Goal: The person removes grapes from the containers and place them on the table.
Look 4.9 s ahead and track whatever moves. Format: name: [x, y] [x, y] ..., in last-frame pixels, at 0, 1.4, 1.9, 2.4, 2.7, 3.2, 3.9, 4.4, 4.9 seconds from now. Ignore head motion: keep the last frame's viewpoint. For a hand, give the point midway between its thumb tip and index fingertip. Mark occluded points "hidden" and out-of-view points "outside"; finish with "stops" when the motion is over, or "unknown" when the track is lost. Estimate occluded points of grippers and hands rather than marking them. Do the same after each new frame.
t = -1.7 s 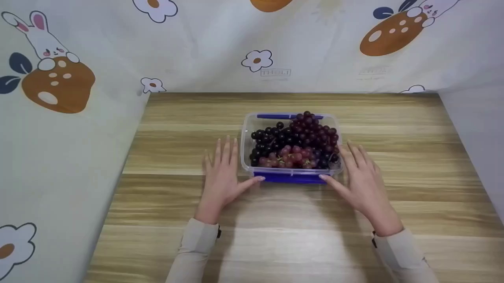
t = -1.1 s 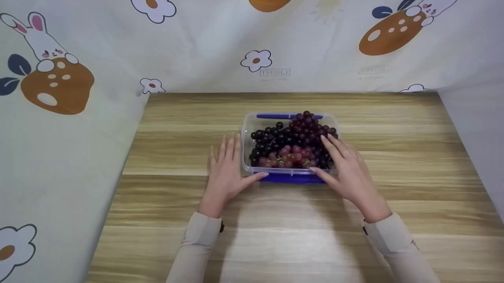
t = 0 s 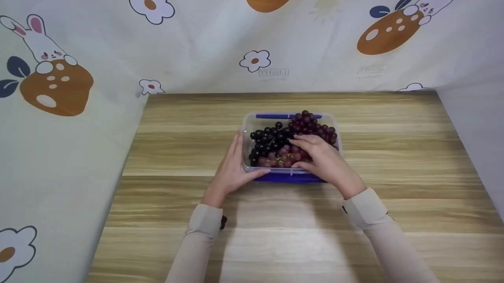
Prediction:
light red grape bunch: [289, 157] [287, 156] [293, 145] [305, 130] [319, 122] [347, 111] [361, 112] [365, 114] [359, 122]
right hand: [288, 155] [283, 153] [291, 141] [306, 129] [321, 122] [343, 109] [356, 111] [360, 113] [355, 123]

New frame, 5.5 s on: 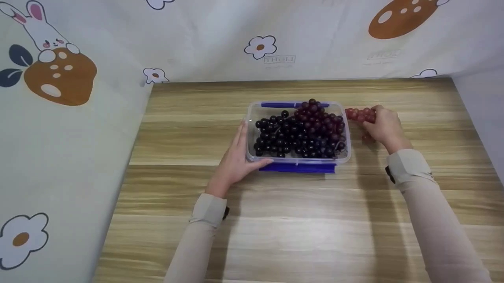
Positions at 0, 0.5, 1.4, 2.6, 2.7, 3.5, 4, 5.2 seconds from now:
dark purple-red grape bunch: [320, 119] [320, 119] [320, 119] [320, 119] [320, 119] [320, 119] [320, 119] [307, 117]
right hand: [366, 118] [366, 120] [370, 121] [352, 115] [346, 116] [322, 119] [316, 116] [304, 120]

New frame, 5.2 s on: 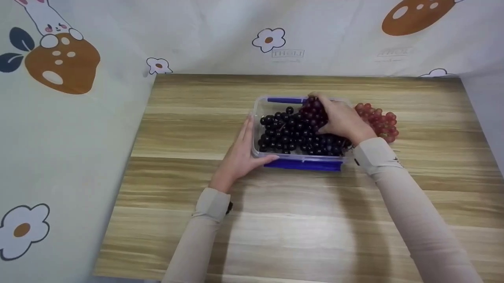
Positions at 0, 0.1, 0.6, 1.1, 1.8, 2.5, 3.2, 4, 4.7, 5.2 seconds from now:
dark purple-red grape bunch: [317, 113] [317, 113] [318, 113] [317, 111] [318, 111] [319, 109] [322, 108] [331, 103] [340, 99] [348, 97]
right hand: [311, 116] [310, 116] [314, 115] [314, 114] [314, 113] [316, 112] [319, 110] [327, 106] [336, 101] [344, 98]

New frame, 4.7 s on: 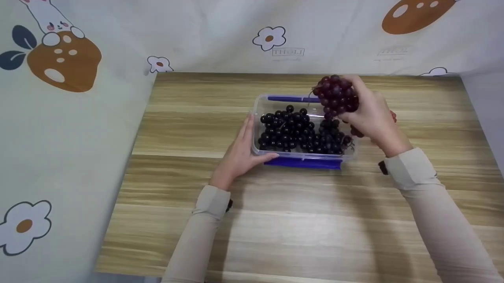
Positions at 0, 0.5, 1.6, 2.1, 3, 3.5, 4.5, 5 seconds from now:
dark purple-red grape bunch: [340, 97] [348, 96] [373, 96] [383, 98] [409, 99] [424, 100] [438, 105] [439, 107]
right hand: [336, 100] [344, 97] [365, 99] [378, 100] [405, 102] [422, 100] [438, 105] [441, 106]

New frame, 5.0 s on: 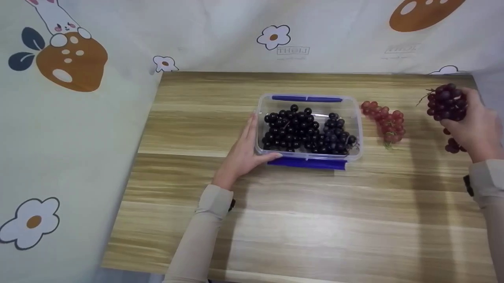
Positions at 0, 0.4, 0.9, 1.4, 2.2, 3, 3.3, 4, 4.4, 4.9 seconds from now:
dark purple-red grape bunch: [449, 107] [445, 110] [437, 111] [433, 115] [426, 120] [420, 131] [420, 129] [421, 127] [423, 130] [423, 134]
right hand: [450, 106] [449, 108] [444, 112] [444, 116] [437, 115] [428, 120] [428, 118] [427, 116] [425, 114] [424, 103]

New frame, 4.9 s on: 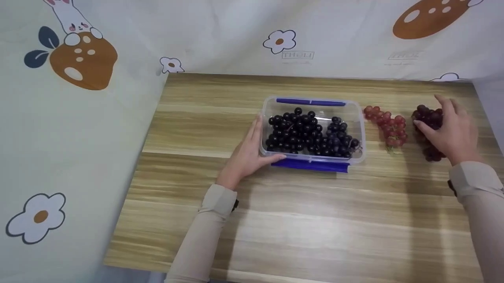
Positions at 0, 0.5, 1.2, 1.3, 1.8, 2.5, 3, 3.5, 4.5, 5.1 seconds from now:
right hand: [425, 109] [421, 101] [407, 97] [405, 97] [386, 98] [363, 101] [350, 108] [338, 114] [327, 131] [325, 134]

